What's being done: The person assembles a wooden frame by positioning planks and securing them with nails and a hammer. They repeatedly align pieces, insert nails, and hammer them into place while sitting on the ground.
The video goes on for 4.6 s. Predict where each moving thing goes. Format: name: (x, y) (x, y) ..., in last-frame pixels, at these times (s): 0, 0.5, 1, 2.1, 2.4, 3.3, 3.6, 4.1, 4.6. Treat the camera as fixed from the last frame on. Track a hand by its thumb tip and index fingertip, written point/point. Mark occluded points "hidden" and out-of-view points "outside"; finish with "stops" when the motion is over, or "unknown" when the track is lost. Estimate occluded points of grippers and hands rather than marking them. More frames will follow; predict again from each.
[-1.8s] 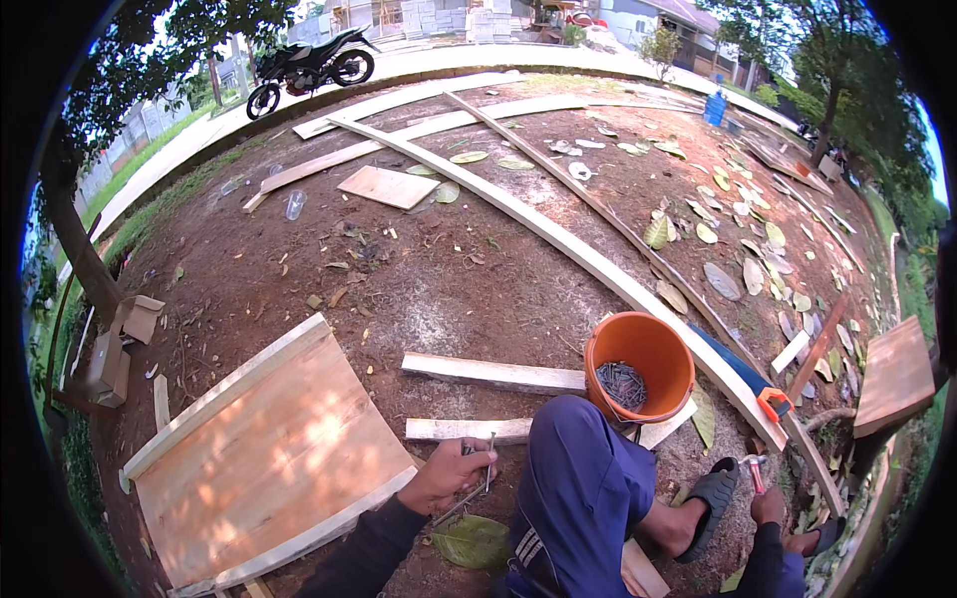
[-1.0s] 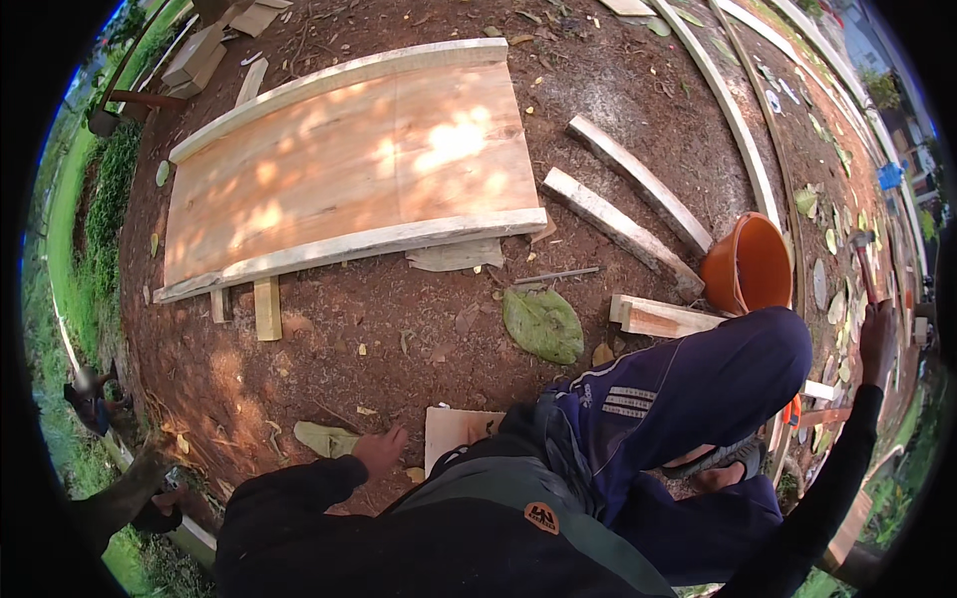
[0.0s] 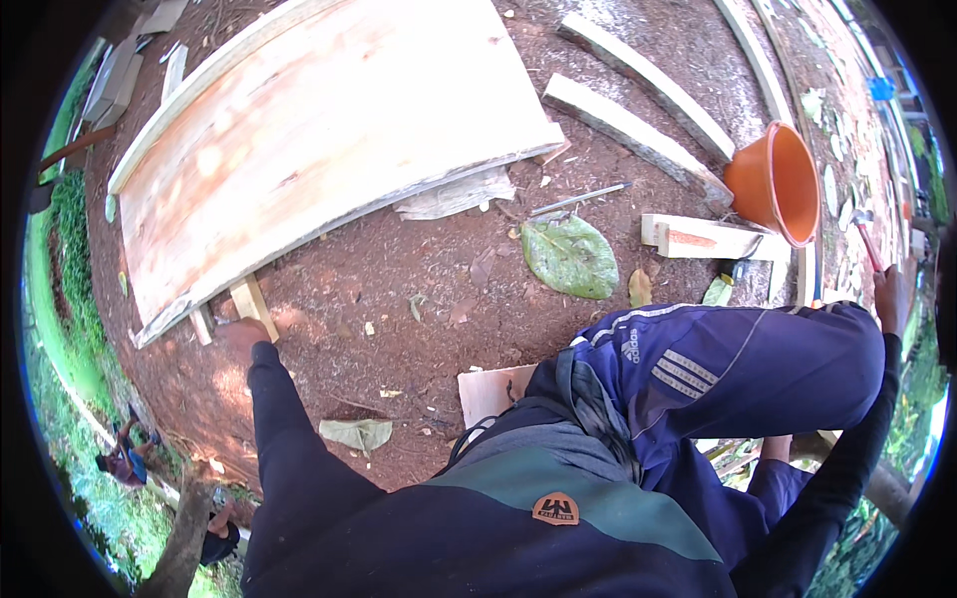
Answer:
claw hammer with red and blue handle: (872, 251) (919, 213) (682, 100) (834, 54) (861, 106) (624, 176) (601, 227) (584, 251) (584, 251)
bunch of nails: hidden hidden hidden hidden hidden (228, 396) (391, 296) (422, 278) (443, 265)
left hand: (236, 320)/(224, 330) (237, 316)/(227, 325) (237, 320)/(227, 328) (225, 315)/(215, 322) (232, 331)/(225, 337) (199, 328)/(203, 300) (402, 265)/(402, 255) (487, 279)/(485, 264) (452, 279)/(445, 271)
right hand: (895, 269)/(902, 273) (928, 248)/(935, 246) (716, 114)/(719, 105) (840, 64)/(848, 75) (865, 130)/(856, 153) (658, 198)/(664, 201) (650, 246)/(641, 221) (572, 141)/(566, 125) (501, 31)/(514, 31)

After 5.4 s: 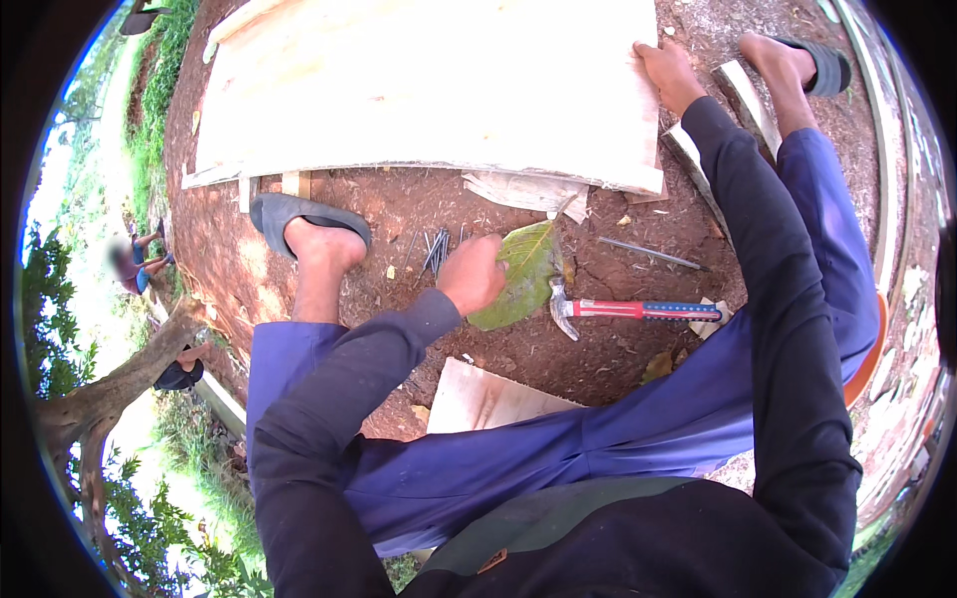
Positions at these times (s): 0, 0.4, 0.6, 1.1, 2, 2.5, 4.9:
plywood panel with wooden edge rails: (434, 78) (437, 68) (438, 51) (453, 29) outside outside hidden
large green leaf: (517, 274) (215, 300) (220, 393) hidden hidden hidden hidden
short wooden plank: (694, 167) (694, 167) (694, 167) (694, 167) (694, 167) (694, 167) (845, 173)
left hand: (506, 266)/(492, 251) (192, 309)/(189, 291) (209, 400)/(203, 391) (338, 282)/(318, 256) unknown
right hand: (632, 42)/(635, 55) (631, 28)/(630, 41) (630, 16)/(641, 40) outside outside (746, 9)/(702, 32) unknown

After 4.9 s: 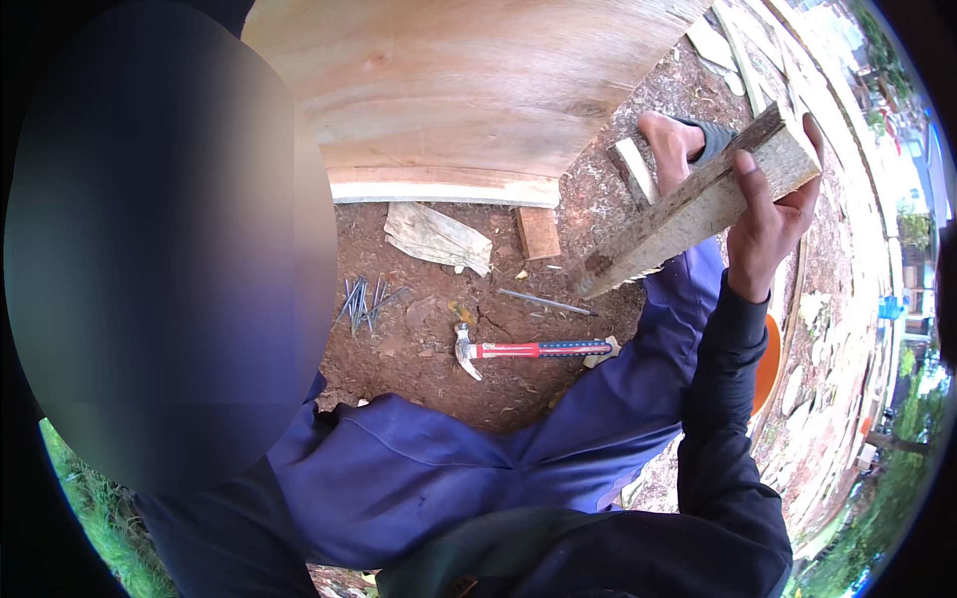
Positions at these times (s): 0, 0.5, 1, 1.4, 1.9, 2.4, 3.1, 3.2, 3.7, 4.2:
plywood panel with wooden edge rails: hidden hidden (423, 81) (534, 39) (501, 6) (495, 7) (462, 41) (489, 29) (616, 46) (566, 92)
short wooden plank: (700, 202) (694, 175) (665, 116) (680, 89) (703, 90) (684, 100) (673, 121) (666, 128) (647, 29) (572, 63)
right hand: (738, 152)/(792, 121) (822, 135)/(857, 135) (771, 81)/(808, 45) (706, 18)/outside (679, 10)/(784, 6) outside outside outside (624, 14)/outside (582, 186)/(578, 177)

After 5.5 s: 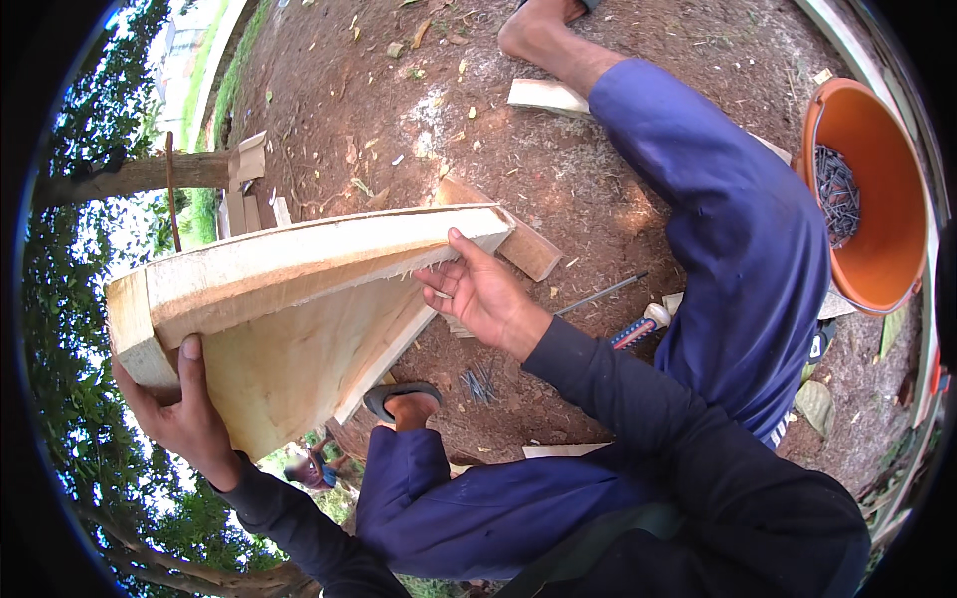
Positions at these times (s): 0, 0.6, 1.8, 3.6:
plywood panel with wooden edge rails: (299, 359) (299, 363) (280, 363) (283, 397)
short wooden plank: (336, 262) (329, 265) (313, 260) (270, 328)
left hand: (179, 338)/(129, 329) (183, 338)/(132, 327) (208, 337)/(128, 318) (184, 291)/(119, 295)
right hand: (453, 232)/(437, 245) (458, 230)/(441, 243) (465, 228)/(450, 241) (490, 360)/(478, 351)

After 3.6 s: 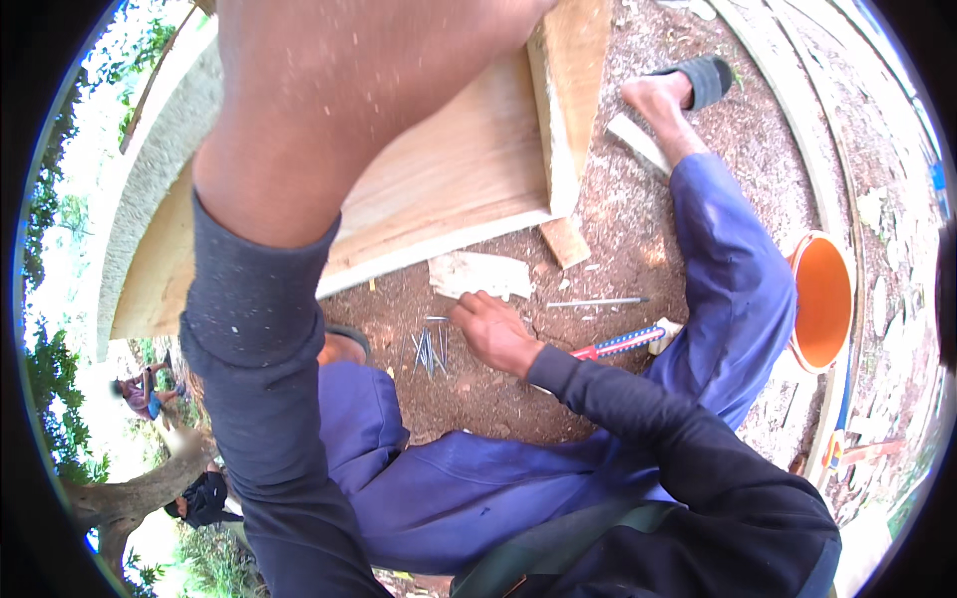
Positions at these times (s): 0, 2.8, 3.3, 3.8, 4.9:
plywood panel with wooden edge rails: (389, 187) hidden hidden hidden (224, 202)
short wooden plank: (565, 90) hidden hidden hidden (589, 92)
right hand: (469, 326)/(460, 312) (462, 344)/(471, 339) (444, 334)/(435, 330) (508, 272)/(491, 246) unknown

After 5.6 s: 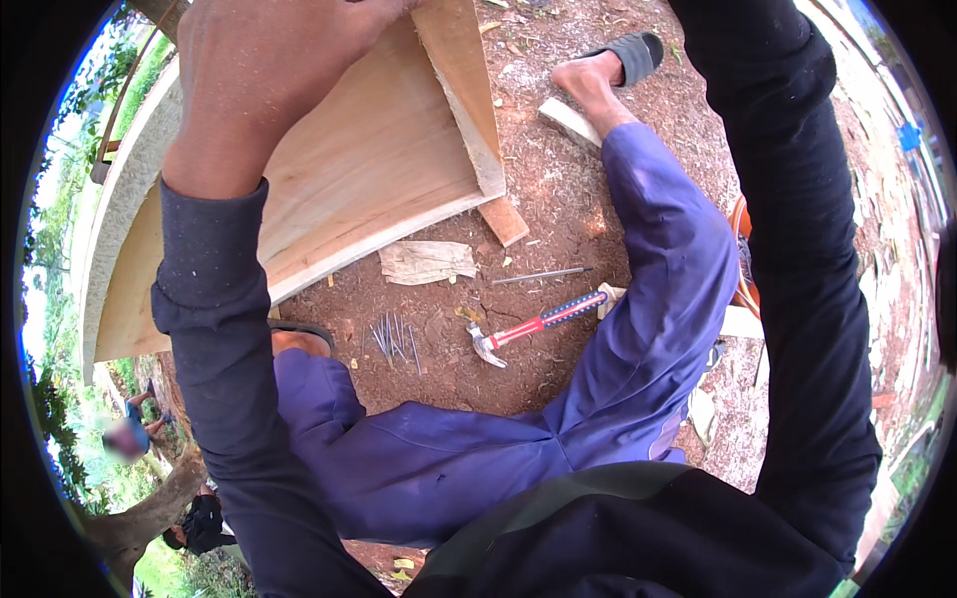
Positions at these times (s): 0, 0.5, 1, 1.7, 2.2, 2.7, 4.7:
claw hammer with red and blue handle: (532, 324) (532, 324) (532, 323) hidden hidden hidden (652, 32)
plywood panel with wooden edge rails: (329, 172) (323, 179) (350, 138) (168, 201) (165, 220) (163, 227) (225, 243)
short wooden plank: (461, 90) (457, 95) (485, 67) (459, 64) (461, 68) (462, 73) (493, 5)
left hand: outside outside (398, 8)/outside (419, 21)/outside (423, 21)/outside (420, 21)/outside outside

